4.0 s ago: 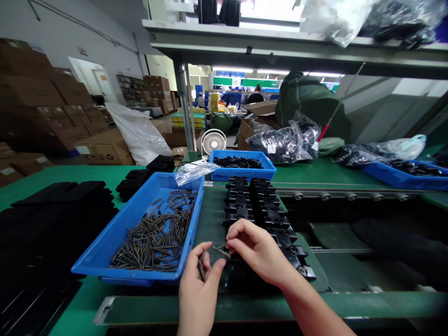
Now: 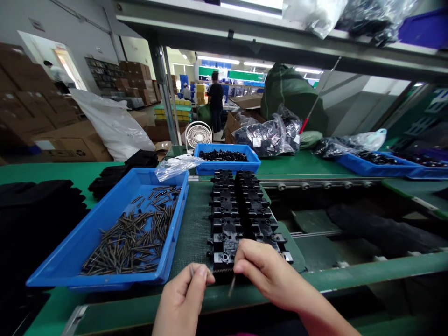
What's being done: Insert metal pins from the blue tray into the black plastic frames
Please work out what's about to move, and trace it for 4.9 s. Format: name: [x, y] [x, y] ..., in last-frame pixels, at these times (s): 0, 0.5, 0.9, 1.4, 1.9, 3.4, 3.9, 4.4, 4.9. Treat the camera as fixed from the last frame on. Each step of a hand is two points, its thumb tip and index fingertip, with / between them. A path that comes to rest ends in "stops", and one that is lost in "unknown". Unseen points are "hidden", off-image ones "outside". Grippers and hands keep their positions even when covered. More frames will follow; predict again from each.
bunch of metal pins: [193, 273] [216, 287] [213, 286] [218, 292] [218, 280] hidden hidden hidden [195, 272]
metal pin: [232, 286] [234, 287] [235, 288] [240, 270] [244, 254] [271, 220] hidden hidden hidden
left hand: [207, 265]/[212, 286] [234, 278]/[236, 293] [234, 274]/[236, 290] [227, 290]/[229, 305] [240, 271]/[231, 264] unknown
right hand: [235, 262]/[243, 274] [237, 263]/[243, 274] [234, 264]/[241, 277] [240, 291]/[225, 284] [246, 256]/[242, 256] [275, 217]/[274, 219] [272, 224]/[268, 219] [241, 259]/[244, 266] [243, 256]/[248, 266]

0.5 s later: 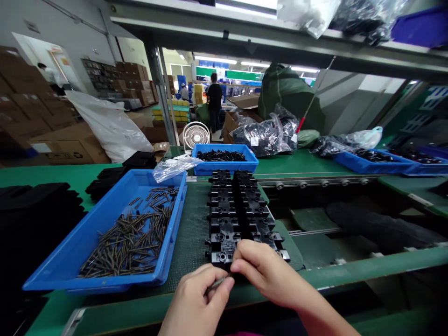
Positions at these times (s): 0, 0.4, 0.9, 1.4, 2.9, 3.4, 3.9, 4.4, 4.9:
bunch of metal pins: [213, 287] [209, 286] [215, 291] [214, 280] hidden hidden hidden [191, 272] [208, 278]
metal pin: [230, 286] [231, 287] [236, 269] [240, 253] [268, 219] hidden hidden hidden hidden
left hand: [230, 277]/[233, 292] [230, 273]/[232, 289] [223, 289]/[226, 304] [236, 270]/[228, 263] unknown
right hand: [233, 262]/[239, 273] [230, 263]/[238, 276] [235, 290]/[221, 283] [242, 255]/[238, 255] [271, 216]/[271, 217] [268, 223]/[264, 218] [237, 258]/[240, 265] [239, 255]/[244, 264] [227, 277]/[226, 269]

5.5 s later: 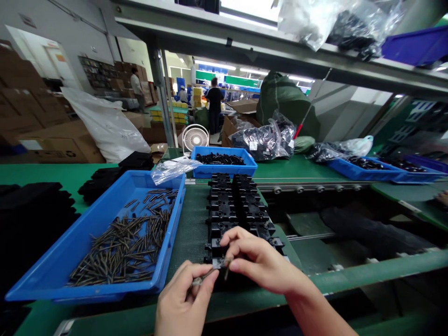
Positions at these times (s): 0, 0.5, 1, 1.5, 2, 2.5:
bunch of metal pins: [196, 282] [190, 287] [199, 271] [194, 264] [200, 269] [205, 274]
metal pin: hidden [207, 268] [206, 265] [203, 253] [213, 248] [223, 243]
left hand: [214, 273]/[212, 276] [206, 271]/[207, 285] [201, 258]/[199, 290] [199, 258]/[206, 266] unknown
right hand: [230, 270]/[229, 272] [225, 262]/[223, 260] [223, 244]/[229, 253] [223, 223]/[222, 223] [223, 263]/[212, 238] [226, 239]/[226, 239]

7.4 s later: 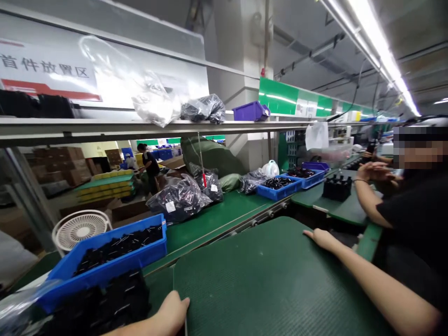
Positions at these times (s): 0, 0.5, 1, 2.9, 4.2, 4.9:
green conveyor pallet: [262, 285] [256, 267] [103, 317] stops
stack of black plastic frames: hidden hidden hidden [231, 308] [272, 232] [272, 232]

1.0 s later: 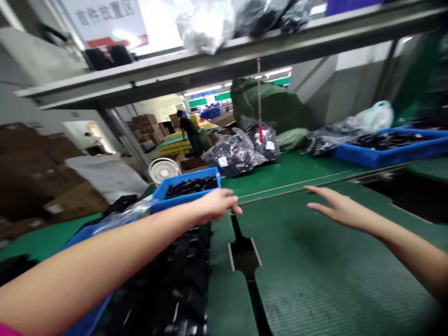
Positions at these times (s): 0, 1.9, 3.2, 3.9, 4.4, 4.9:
bunch of metal pins: hidden hidden [101, 289] [124, 274] [108, 271] [117, 267]
stack of black plastic frames: hidden [302, 275] [445, 210] stops
metal pin: hidden hidden [115, 276] [129, 266] [121, 275] [146, 268]
left hand: [239, 200]/[238, 201] [112, 258]/[133, 245] [111, 272]/[125, 281] [132, 278]/[134, 280] [113, 271]/[121, 280] unknown
right hand: [307, 205]/[303, 188] [291, 256]/[283, 241] [127, 270]/[117, 277] [126, 271]/[131, 267] [127, 270]/[133, 265] unknown

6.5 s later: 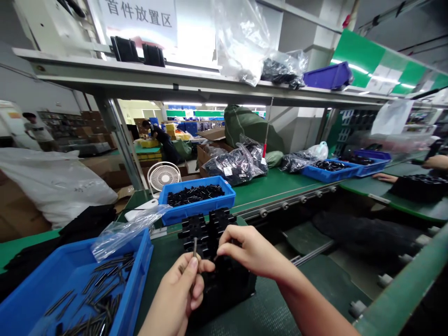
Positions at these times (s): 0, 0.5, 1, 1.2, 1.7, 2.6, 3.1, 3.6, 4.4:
bunch of metal pins: [194, 257] [198, 269] [190, 277] [188, 276] [171, 268] [185, 274] [188, 276] [188, 278] [166, 266]
metal pin: [195, 246] [210, 253] [210, 258] [207, 256] [199, 254] hidden hidden hidden hidden
left hand: [202, 254]/[207, 263] [213, 262]/[212, 271] [213, 265]/[213, 272] [211, 264]/[213, 271] [193, 248]/[195, 246] [210, 258]/[213, 268] [215, 267]/[216, 266] [214, 266]/[215, 265] [184, 247]/[192, 249]
right hand: [218, 249]/[222, 253] [241, 243]/[239, 242] [212, 266]/[216, 261] [203, 262]/[207, 262] [206, 255]/[211, 250] [206, 263]/[205, 253] [232, 225]/[234, 227] [231, 236]/[230, 231] [214, 241]/[224, 249]

